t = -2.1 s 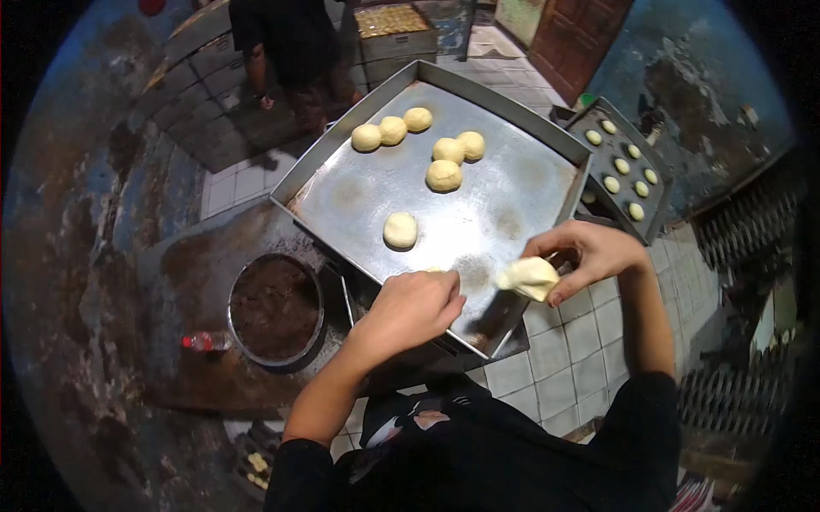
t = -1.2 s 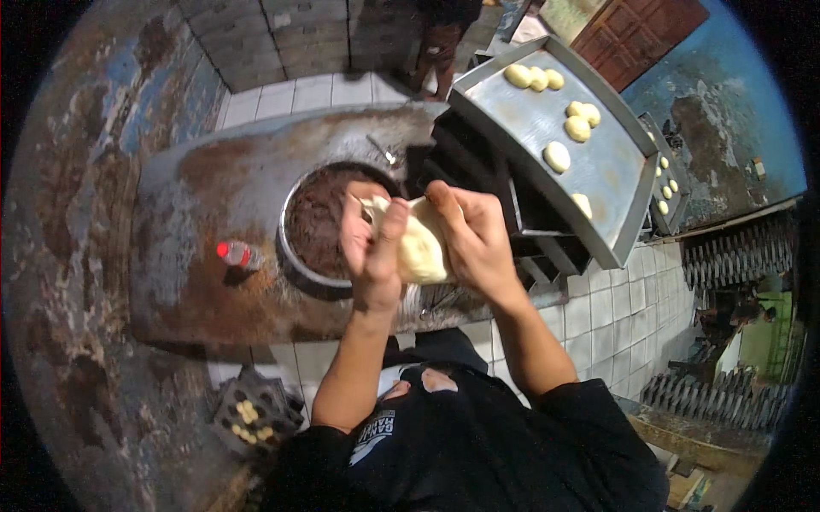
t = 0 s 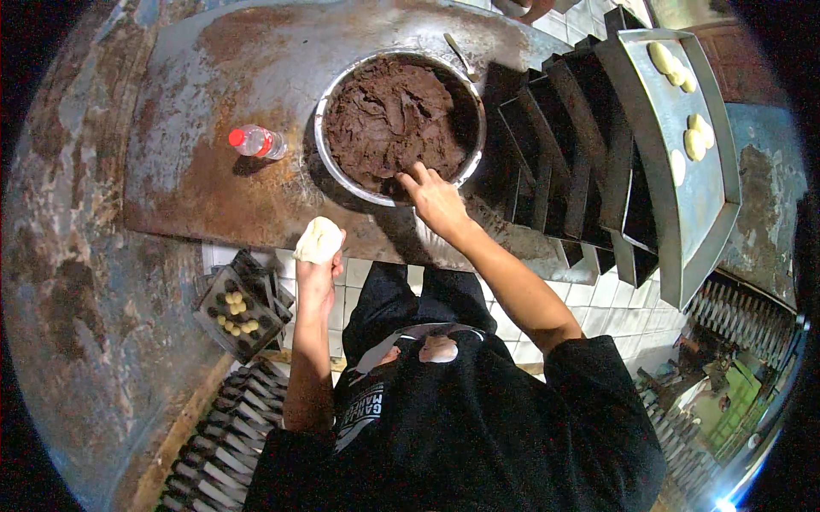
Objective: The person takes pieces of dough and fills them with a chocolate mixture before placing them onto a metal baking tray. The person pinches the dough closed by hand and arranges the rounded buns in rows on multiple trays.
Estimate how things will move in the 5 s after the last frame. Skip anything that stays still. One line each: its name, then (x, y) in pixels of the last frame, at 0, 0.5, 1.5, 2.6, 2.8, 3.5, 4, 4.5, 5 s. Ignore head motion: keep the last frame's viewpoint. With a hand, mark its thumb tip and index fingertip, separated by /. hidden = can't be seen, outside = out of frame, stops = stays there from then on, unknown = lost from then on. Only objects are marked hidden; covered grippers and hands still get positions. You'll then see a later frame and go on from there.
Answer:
pale dough ball: (319, 241) (323, 232) (442, 240) (458, 250) (444, 249) (620, 330) (711, 359) (709, 288) (686, 235)
metal spoon: (405, 191) (396, 195) hidden (467, 254) stops
left hand: (341, 236)/(332, 231) (352, 234)/(337, 220) (434, 257)/(441, 237) (463, 252)/(465, 214) (434, 240)/(451, 220) (636, 338)/(645, 312) (709, 364)/(733, 342) (698, 263)/(719, 254) (682, 247)/(714, 201)
right hand: (418, 193)/(406, 176) (409, 200)/(398, 197) (425, 278)/(447, 212) (474, 260)/(471, 219) (470, 302)/(494, 218) (589, 298)/(604, 262) (689, 342)/(699, 298) (704, 327)/(716, 295) (674, 249)/(676, 214)

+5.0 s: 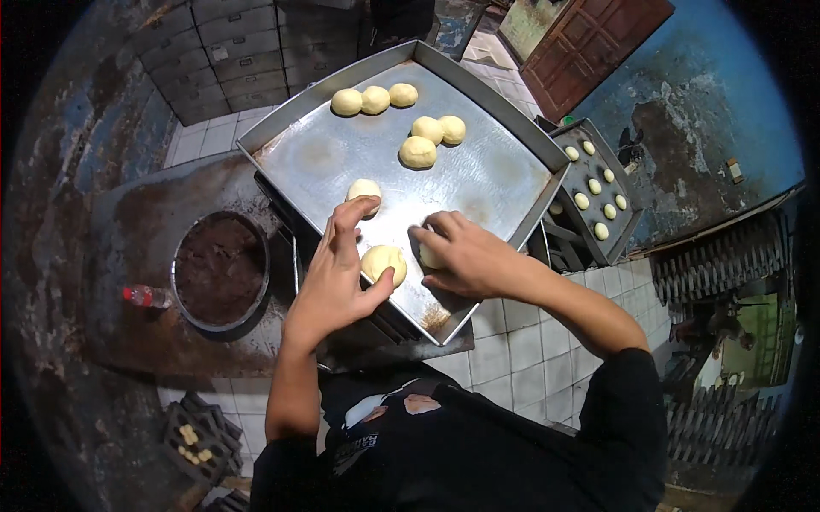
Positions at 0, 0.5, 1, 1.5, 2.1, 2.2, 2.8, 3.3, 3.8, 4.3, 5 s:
pale dough ball: (383, 266) (376, 263) (295, 284) (173, 294) (155, 314) (157, 322) (184, 362) (168, 360) (182, 342) (194, 331) (182, 334)
metal spoon: (314, 360) (314, 360) (314, 360) (314, 360) (314, 360) (313, 360) (291, 352) (237, 315) (186, 331) (281, 349) (280, 360)
left hand: (391, 273)/(368, 199) (314, 271)/(291, 222) (267, 253)/(303, 257) (148, 265)/(188, 258) (148, 292)/(169, 283) (165, 302)/(176, 287) (198, 368)/(181, 356) (179, 358)/(168, 355) (200, 341)/(191, 335) (211, 332)/(205, 330) (195, 345)/(204, 333)
right hand: (430, 276)/(419, 238) (404, 281)/(381, 261) (321, 306)/(324, 271) (188, 278)/(195, 270) (149, 287)/(154, 301) (145, 298)/(152, 310) (299, 358)/(293, 348) (249, 319)/(242, 312) (210, 333)/(197, 326) (285, 351)/(290, 339) (181, 355)/(179, 304)

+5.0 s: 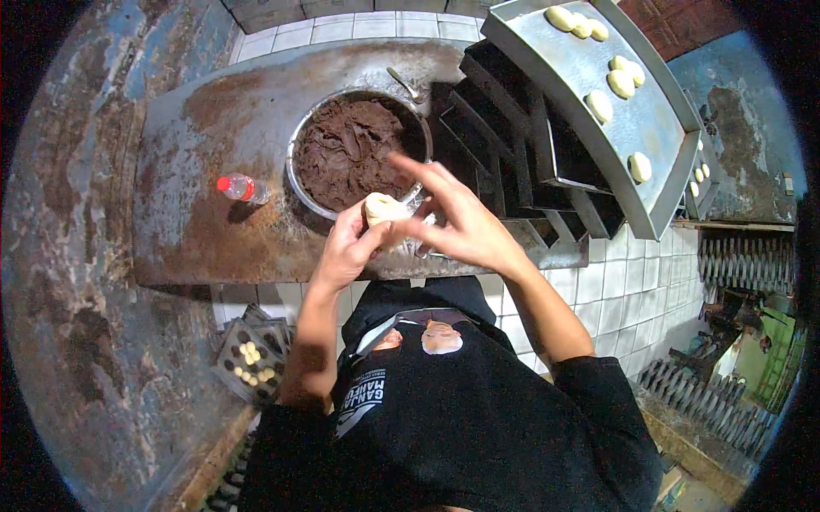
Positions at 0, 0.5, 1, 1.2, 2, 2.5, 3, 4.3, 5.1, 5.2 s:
pale dough ball: (386, 211) (387, 209) (410, 203) (451, 187) (704, 241) (701, 154) (649, 143) stops
pale dough ball: (621, 84) (621, 84) (621, 84) (621, 84) (621, 84) (621, 84) (621, 84) (592, 118) (414, 201) (418, 218)
left hand: (396, 227)/(403, 213) (375, 208)/(385, 194) (412, 189)/(417, 184) (435, 180)/(425, 160) (712, 252)/(714, 189) (682, 164)/(686, 119) (648, 135)/(643, 80) (580, 57)/(590, 97) (428, 211)/(411, 170) (432, 244)/(404, 191)
right hand: (398, 237)/(396, 170) (387, 228)/(388, 181) (410, 233)/(410, 162) (451, 193)/(446, 168) (660, 231)/(655, 190) (690, 175)/(693, 137) (636, 155)/(637, 115) (605, 138)/(608, 110) (415, 138)/(406, 147) (425, 153)/(409, 166)

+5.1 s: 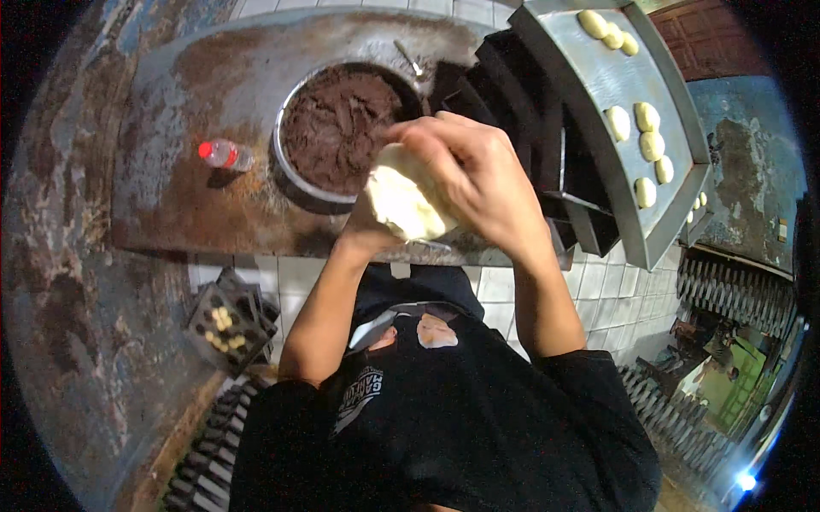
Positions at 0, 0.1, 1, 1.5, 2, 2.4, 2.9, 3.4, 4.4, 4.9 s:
pale dough ball: (407, 196) (408, 208) (290, 239) (299, 229) (316, 200) (347, 208) (367, 209) (364, 200) (406, 182) (549, 183)
metal spoon: hidden hidden (378, 173) (372, 183) (364, 207) hidden hidden hidden hidden hidden
left hand: (421, 208)/(408, 160) (419, 240)/(397, 179) (307, 239)/(295, 228) (327, 228)/(312, 221) (339, 197)/(326, 190) (372, 223)/(362, 204) (380, 250)/(380, 205) (350, 200)/(370, 176) (448, 192)/(439, 139) (593, 195)/(592, 132)
right hand: (422, 134)/(409, 139) (427, 145)/(407, 154) (399, 177)/(384, 165) (390, 182)/(382, 177) (397, 234)/(385, 213) (376, 242)/(375, 183) (382, 207)/(378, 191) (365, 225)/(358, 178) (428, 203)/(425, 160) (620, 281)/(639, 214)

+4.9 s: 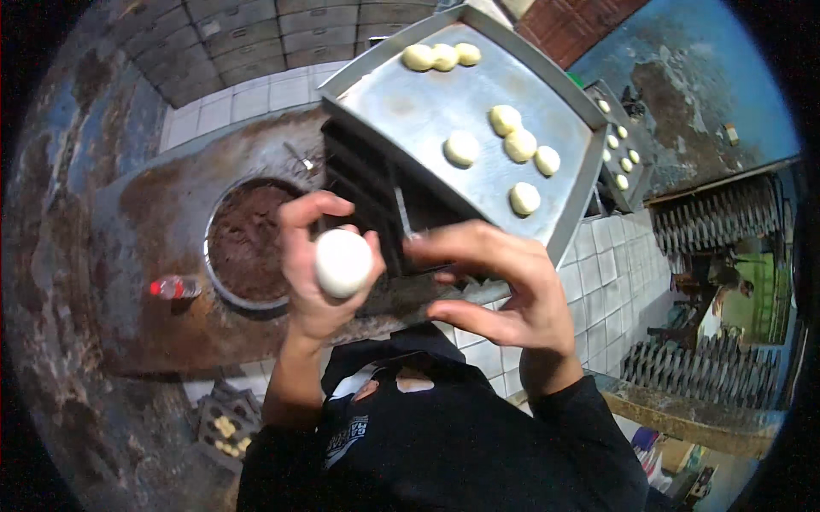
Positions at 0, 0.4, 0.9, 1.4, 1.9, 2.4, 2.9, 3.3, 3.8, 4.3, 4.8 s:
pale dough ball: (342, 262) (516, 140) (491, 86) (513, 80) stops
pale dough ball: (520, 145) (520, 145) (520, 145) (510, 149) (531, 140) (315, 211) (261, 229) (264, 252) (291, 313) (237, 352) (236, 348)
metal spoon: hidden hidden hidden hidden hidden hidden hidden hidden hidden (326, 296) (285, 282)
left hand: (383, 255)/(339, 207) (528, 172)/(513, 99) (506, 152)/(490, 87) (501, 136)/(514, 114) (482, 92)/(509, 111) (237, 185)/(291, 177) (211, 205)/(241, 216) (223, 224)/(236, 233) (308, 326)/(291, 301) (245, 352)/(230, 343) (242, 350)/(232, 342)
right hand: (421, 327)/(408, 259) (529, 148)/(526, 110) (492, 92)/(495, 67) (531, 161)/(521, 145) (549, 151)/(536, 130) (303, 198)/(310, 188) (245, 222)/(257, 223) (247, 216)/(256, 231) (306, 277)/(320, 274) (335, 296)/(321, 288) (302, 282)/(292, 277)

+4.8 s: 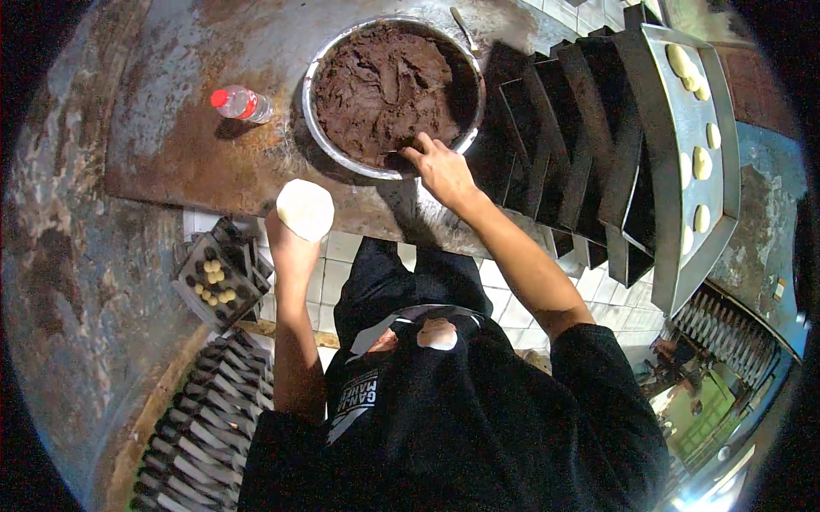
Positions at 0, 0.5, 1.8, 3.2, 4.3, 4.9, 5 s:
pale dough ball: (305, 210) (296, 207) (340, 198) (430, 229) (526, 201) (716, 388) (737, 376)
metal spoon: (398, 154) (413, 150) (362, 189) hidden hidden hidden hidden
left hand: (314, 217)/(305, 202) (321, 202)/(311, 196) (369, 195)/(354, 184) (415, 209)/(436, 175) (526, 197)/(506, 128) (699, 380)/(735, 344) (708, 341)/(738, 306)
right hand: (421, 164)/(409, 152) (438, 156)/(426, 145) (399, 207)/(383, 189) (418, 259)/(436, 164) (521, 205)/(508, 175) (671, 348)/(686, 313) (671, 343)/(679, 321)

